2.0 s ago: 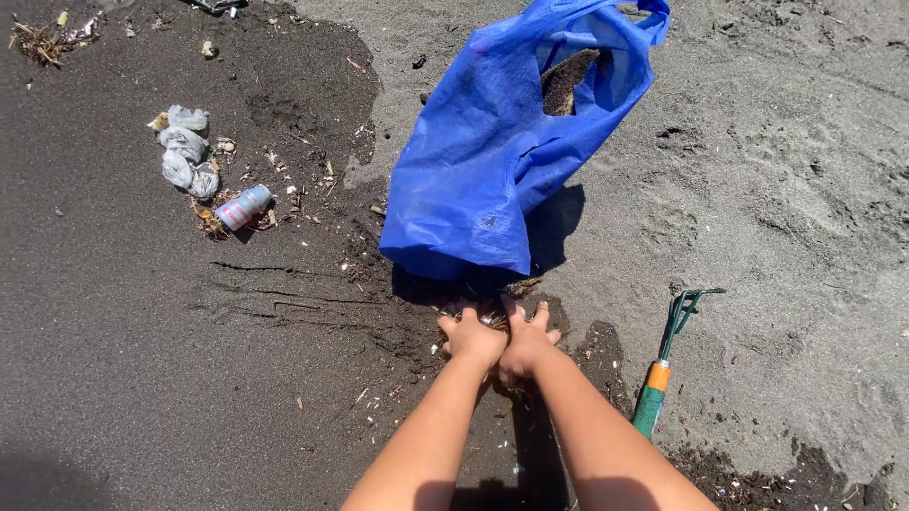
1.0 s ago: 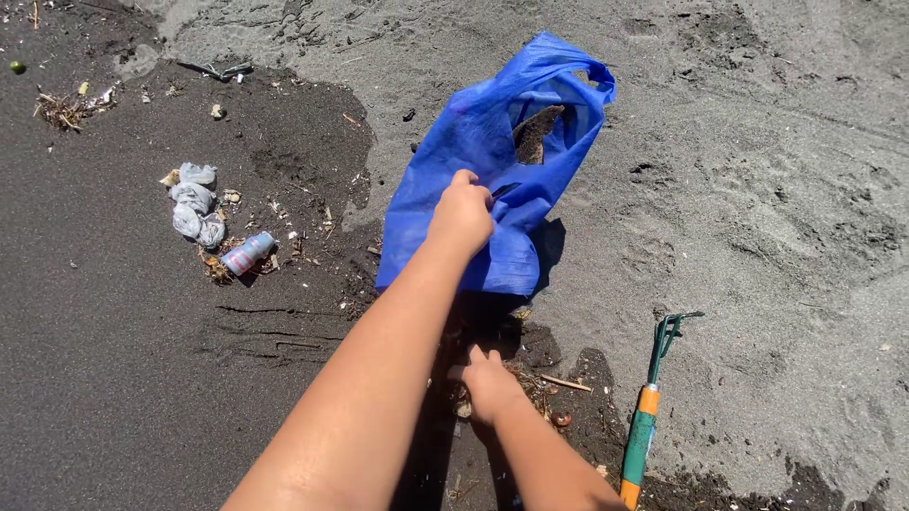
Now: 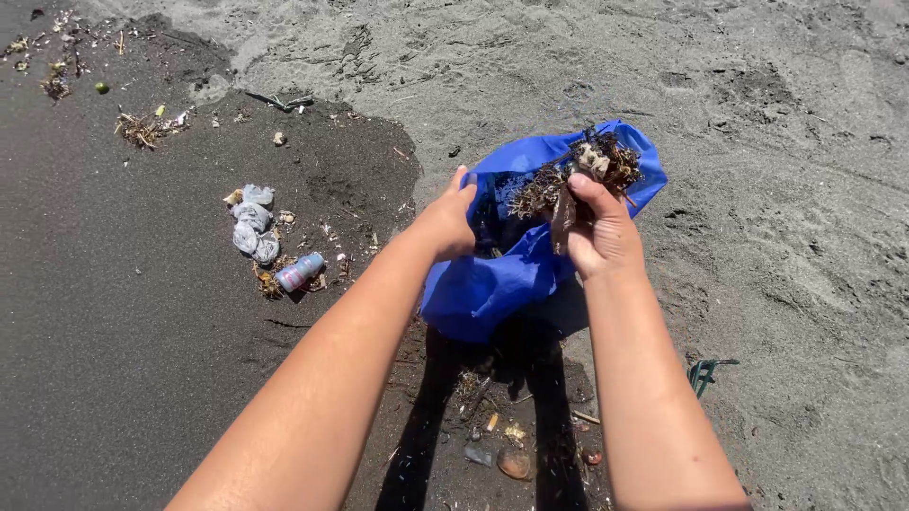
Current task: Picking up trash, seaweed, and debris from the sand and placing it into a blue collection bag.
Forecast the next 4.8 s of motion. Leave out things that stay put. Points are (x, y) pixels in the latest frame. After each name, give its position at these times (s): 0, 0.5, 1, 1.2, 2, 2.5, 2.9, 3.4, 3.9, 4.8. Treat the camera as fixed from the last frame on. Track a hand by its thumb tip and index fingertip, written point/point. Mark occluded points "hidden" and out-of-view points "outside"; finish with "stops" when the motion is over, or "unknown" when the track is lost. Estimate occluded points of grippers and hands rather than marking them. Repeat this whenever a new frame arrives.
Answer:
clump of seaweed and debris: (579, 177) (513, 241) hidden hidden hidden hidden hidden hidden hidden hidden
bunch of twigs, shells and scraps: (504, 443) (504, 443) (504, 443) (504, 443) (504, 443) (520, 415) (518, 445) (520, 459) (529, 453) (522, 436)
left hand: (464, 243)/(471, 184) (472, 227)/(469, 147) (434, 355)/(419, 350) (470, 371)/(448, 347) (479, 481)/(438, 379) (533, 436)/(479, 413) (429, 428)/(385, 408) (471, 448)/(426, 434) outside/(493, 425) (506, 462)/(508, 378)
right hand: (568, 190)/(579, 166) (556, 242)/(550, 242) (556, 366)/(559, 331) (541, 366)/(552, 334) (599, 470)/(612, 390) (538, 419)/(534, 422) (504, 383)/(487, 362) (514, 426)/(492, 419) (576, 480)/(530, 378) (550, 431)/(513, 378)

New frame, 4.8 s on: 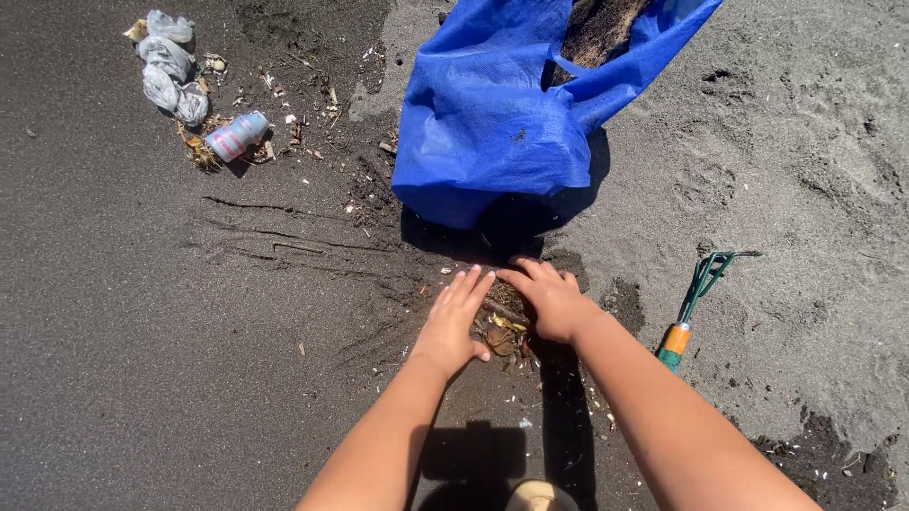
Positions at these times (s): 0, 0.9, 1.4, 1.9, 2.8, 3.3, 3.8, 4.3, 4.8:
green and orange hand rake: (676, 339) (676, 339) (676, 339) (676, 339) (676, 339) (676, 339) (676, 339) (676, 339) (655, 338)
bunch of twigs, shells and scraps: (504, 329) (503, 310) (590, 212) (667, 7) (556, 67) stops
left hand: (485, 355)/(491, 268) (490, 329)/(483, 282) (580, 208)/(555, 193) outside (567, 114)/(578, 86) (496, 307)/(510, 281) (583, 201)/(586, 190) (617, 90)/(628, 78) (630, 244)/(638, 236)
right hand: (534, 324)/(498, 268) (502, 328)/(498, 292) (571, 224)/(562, 219) (659, 3)/outside (601, 70)/(604, 57) (579, 266)/(579, 266) (582, 239)/(580, 240) (600, 257)/(593, 251) (661, 331)/(670, 329)

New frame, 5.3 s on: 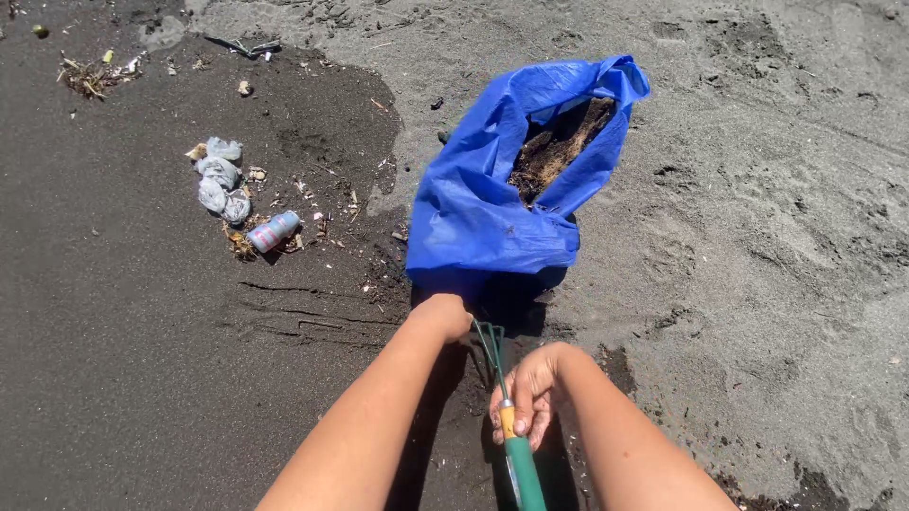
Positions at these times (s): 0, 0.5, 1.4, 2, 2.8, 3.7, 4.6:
green and orange hand rake: (510, 420) (333, 350) (130, 160) (153, 130) (274, 170) (250, 150) (196, 163)
crumpled grey plastic bag: (220, 179) (220, 179) (220, 179) (218, 176) (262, 204) (227, 191) (167, 186)
left hand: (469, 320)/(457, 316) (290, 282)/(287, 288) (165, 193)/(163, 202) (157, 178)/(157, 186) (216, 238)/(203, 239) (225, 245)/(209, 249) (67, 121)/(48, 124)
right hand: (518, 428)/(498, 427) (361, 386)/(367, 376) (239, 194)/(264, 179) (218, 162)/(237, 161) (316, 184)/(307, 171) (296, 166)/(288, 159) (240, 180)/(233, 170)

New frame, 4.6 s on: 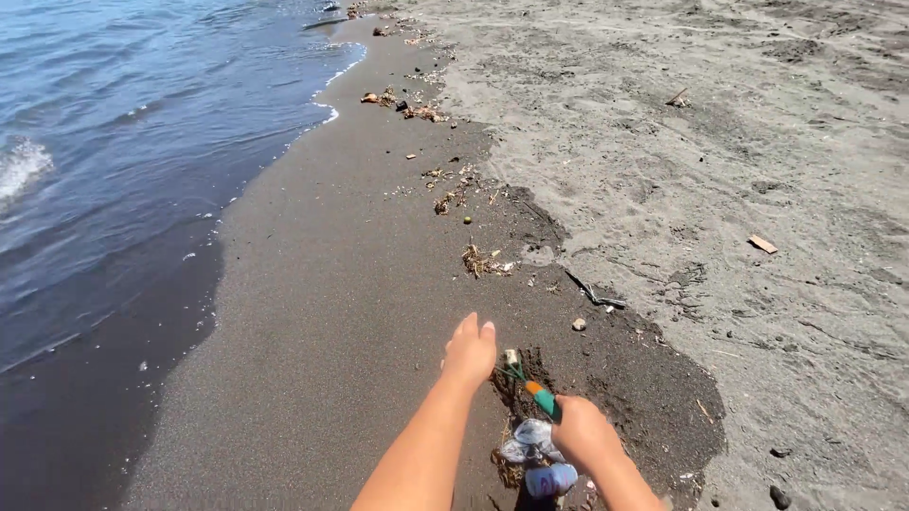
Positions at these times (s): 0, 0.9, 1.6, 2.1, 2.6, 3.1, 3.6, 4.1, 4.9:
green and orange hand rake: (534, 387) (577, 411) (640, 426) stops
crumpled grey plastic bag: (531, 440) (531, 440) (560, 436) (550, 440) (548, 501) outside outside outside outside
small blue and pink plastic bottle: (551, 480) (551, 480) (551, 480) (562, 476) outside (786, 489) outside hidden hidden
small tan cork-like piece: (511, 358) (509, 405) hidden hidden hidden hidden hidden hidden hidden
left hand: (488, 326)/(470, 313) (476, 405)/(461, 396) (525, 422)/(509, 407) outside/(532, 421) outside/(532, 481) (722, 504)/(711, 458) outside outside outside/(552, 459)
right hand: (562, 427)/(555, 408) (633, 439)/(606, 410) (610, 450)/(601, 422) (557, 439)/(558, 417) outside/(553, 480) outside/(763, 463) outside outside outside/(620, 477)

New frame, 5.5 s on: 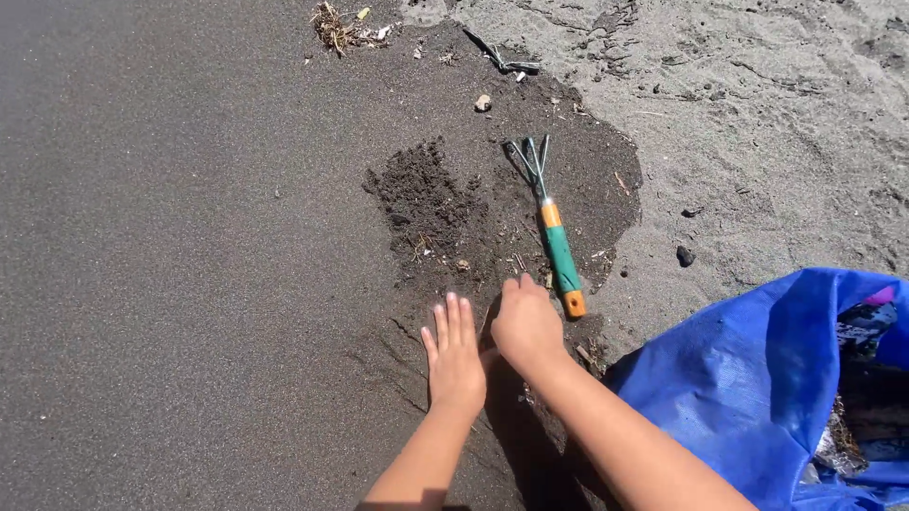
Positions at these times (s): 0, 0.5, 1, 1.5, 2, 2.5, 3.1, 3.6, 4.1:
green and orange hand rake: (550, 214) (546, 145) (530, 180) (532, 113) (508, 202) (574, 253) (553, 252) (594, 259) (668, 271)
small beige lump: (483, 102) (483, 102) (483, 102) (483, 102) (449, 161) (463, 221) hidden hidden hidden
left hand: (477, 349)/(460, 300) (469, 284)/(424, 249) (456, 288)/(426, 253) (457, 287)/(426, 252) (457, 288)/(426, 252) (440, 272)/(430, 248) (450, 227)/(453, 214) (569, 210)/(561, 196) (605, 254)/(594, 222)
right hand: (512, 314)/(512, 296) (545, 220)/(571, 177) (554, 236)/(567, 205) (555, 158)/(541, 159) (556, 245)/(539, 239) (635, 297)/(618, 301) (555, 319)/(550, 318) (527, 334)/(522, 332) (560, 328)/(565, 322)

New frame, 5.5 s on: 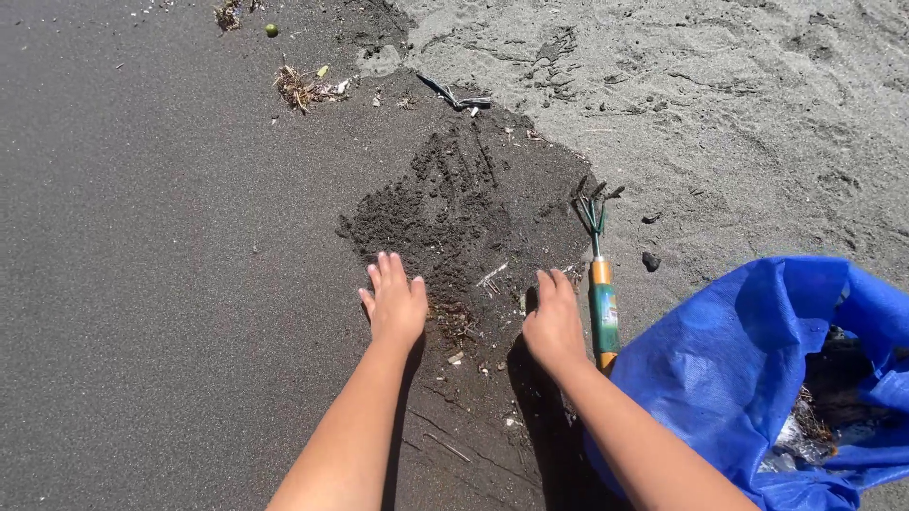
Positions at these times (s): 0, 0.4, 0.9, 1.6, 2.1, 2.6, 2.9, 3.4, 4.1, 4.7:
handful of sandy twig scraps: (457, 326) (474, 308) (467, 346) (448, 365) (449, 377) (506, 396) (505, 400) (511, 409) (749, 359) (851, 433)
left hand: (417, 278)/(389, 253) (467, 321)/(453, 293) (421, 301)/(410, 279) (428, 337)/(433, 313) (415, 345)/(427, 321) (486, 354)/(492, 321) (497, 394)/(495, 353) (503, 421)/(512, 379) (726, 366)/(722, 343) outside
right hand: (541, 312)/(545, 272) (507, 305)/(500, 264) (540, 336)/(535, 302) (463, 334)/(474, 295) (486, 401)/(472, 382) (538, 330)/(521, 291) (529, 349)/(518, 329) (521, 424)/(522, 380) (739, 396)/(733, 361) outside

